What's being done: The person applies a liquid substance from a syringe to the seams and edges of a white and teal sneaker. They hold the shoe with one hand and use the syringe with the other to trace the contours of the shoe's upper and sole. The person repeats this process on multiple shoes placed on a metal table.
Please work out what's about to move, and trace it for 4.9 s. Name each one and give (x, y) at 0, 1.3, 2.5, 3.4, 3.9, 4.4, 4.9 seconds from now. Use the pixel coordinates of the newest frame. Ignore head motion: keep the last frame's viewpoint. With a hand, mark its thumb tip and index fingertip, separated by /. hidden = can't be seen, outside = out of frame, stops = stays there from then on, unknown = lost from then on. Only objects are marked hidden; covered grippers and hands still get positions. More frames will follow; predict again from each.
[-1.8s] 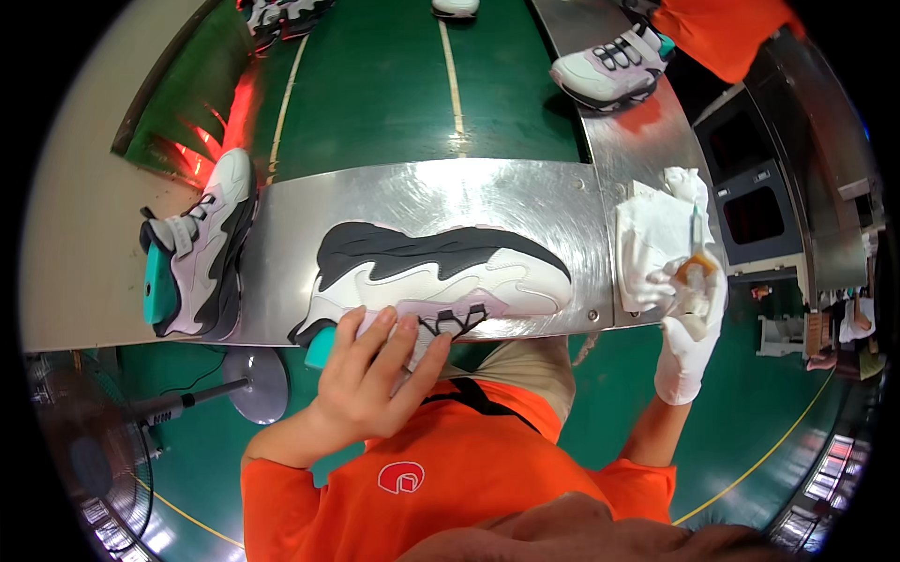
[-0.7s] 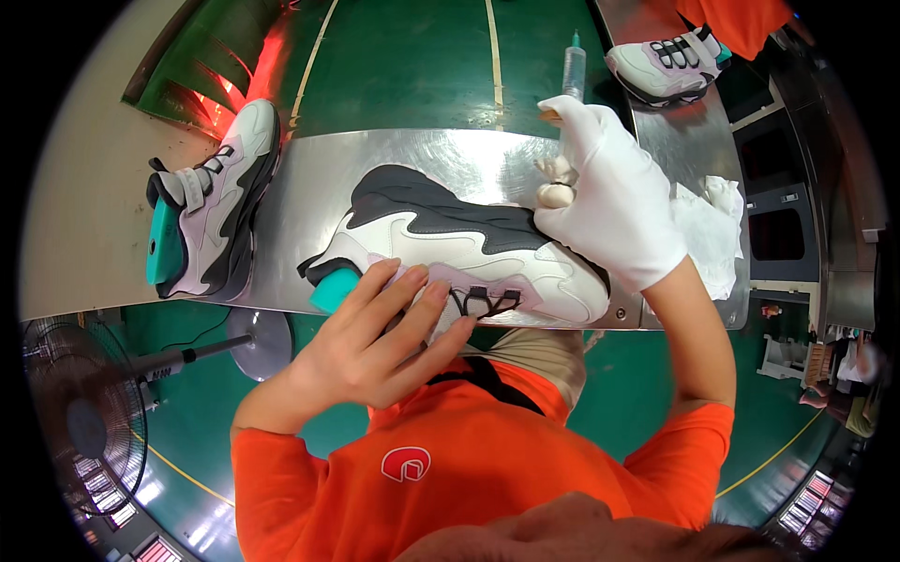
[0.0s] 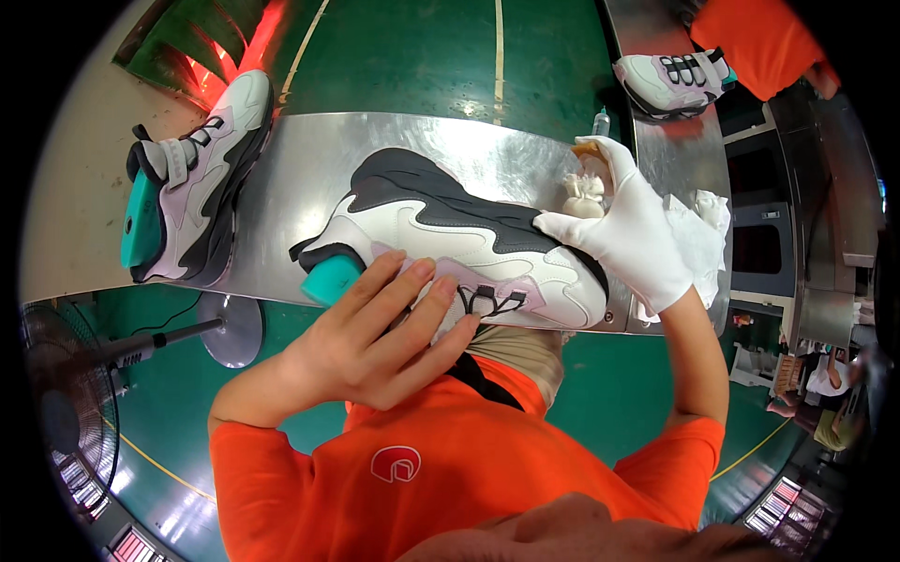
white, lilac and teal sneaker: (450, 246) (456, 249) (459, 250) (485, 254) (474, 252) (452, 255) (455, 254)
clear syringe with teal tip: (596, 148) (631, 177) (601, 168) (649, 348) (691, 253) (642, 257) (689, 260)
left hand: (434, 333)/(459, 315) (432, 327)/(464, 312) (415, 319)/(457, 312) (417, 309)/(463, 306) (417, 317)/(458, 311) (430, 335)/(456, 332) (424, 340)/(454, 331)
right hand: (546, 222)/(583, 149) (581, 249)/(618, 174) (554, 231)/(584, 166) (637, 395)/(649, 330) (694, 358)/(681, 228) (656, 360)/(638, 242) (668, 355)/(681, 250)

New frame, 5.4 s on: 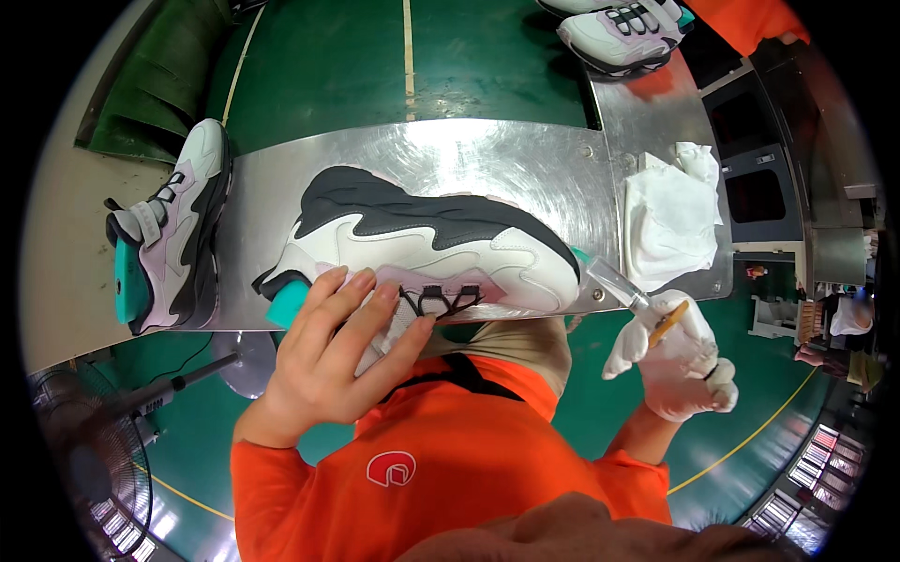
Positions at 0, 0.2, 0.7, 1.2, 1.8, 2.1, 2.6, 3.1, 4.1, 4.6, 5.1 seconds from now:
white, lilac and teal sneaker: (422, 253) (416, 253) (428, 254) (446, 263) (442, 269) (444, 269) (453, 261) (475, 206) (477, 245) (399, 227) (393, 208)
clear syringe with teal tip: (640, 305) (624, 293) (623, 290) (638, 313) (634, 334) (636, 345) (595, 353) (559, 314) (632, 315) (552, 162) (529, 177)
left hand: (394, 331)/(419, 322) (392, 330)/(418, 320) (391, 331)/(419, 322) (387, 328)/(422, 321) (397, 338)/(426, 329) (399, 340)/(428, 331) (397, 332)/(437, 306) (407, 242)/(445, 188) (545, 226)/(551, 164) (315, 88)/(349, 45) (290, 92)/(320, 77)
right hand: (725, 402)/(643, 301) (736, 395)/(627, 289) (727, 371)/(629, 273) (721, 404)/(635, 300) (698, 424)/(626, 321) (686, 443)/(619, 330) (564, 479)/(595, 385) (524, 408)/(555, 323) (639, 455)/(624, 322) (684, 380)/(555, 136) (649, 296)/(536, 168)

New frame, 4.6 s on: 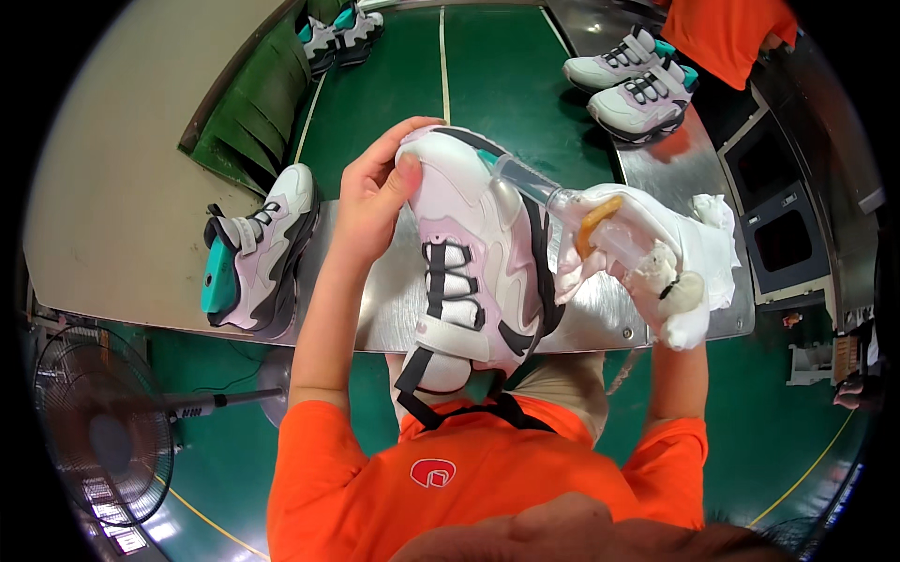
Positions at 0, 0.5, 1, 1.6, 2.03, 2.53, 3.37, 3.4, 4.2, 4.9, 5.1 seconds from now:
white, lilac and teal sneaker: (471, 260) (460, 245) (459, 247) (523, 255) (637, 369) (649, 394) (548, 196) (539, 151) (496, 25) stops
clear syringe with teal tip: (570, 208) (563, 229) (585, 265) (722, 224) (845, 258) (810, 188) (692, 287) (694, 292) (681, 310) (683, 287) (690, 281)
white, lilac and teal sneaker: hidden hidden hidden (603, 38) (603, 38) (603, 38) (603, 38) (603, 38) (603, 38) (601, 72) (558, 89)
left hand: (419, 155)/(435, 125) (384, 154)/(404, 145) (381, 154)/(403, 149) (531, 179)/(515, 115) (704, 328)/(703, 259) (716, 348)/(721, 292) (531, 89)/(526, 81) (520, 68)/(514, 64) (582, 35)/(569, 24) (608, 85)/(592, 59) (555, 107)/(529, 73)
right hand: (667, 337)/(575, 194) (649, 302)/(570, 224) (662, 350)/(584, 264) (755, 327)/(731, 219) (799, 276)/(845, 244) (746, 216)/(797, 175) (639, 306)/(691, 281) (639, 306)/(691, 282) (624, 337)/(681, 310) (643, 302)/(681, 282) (646, 298)/(689, 275)

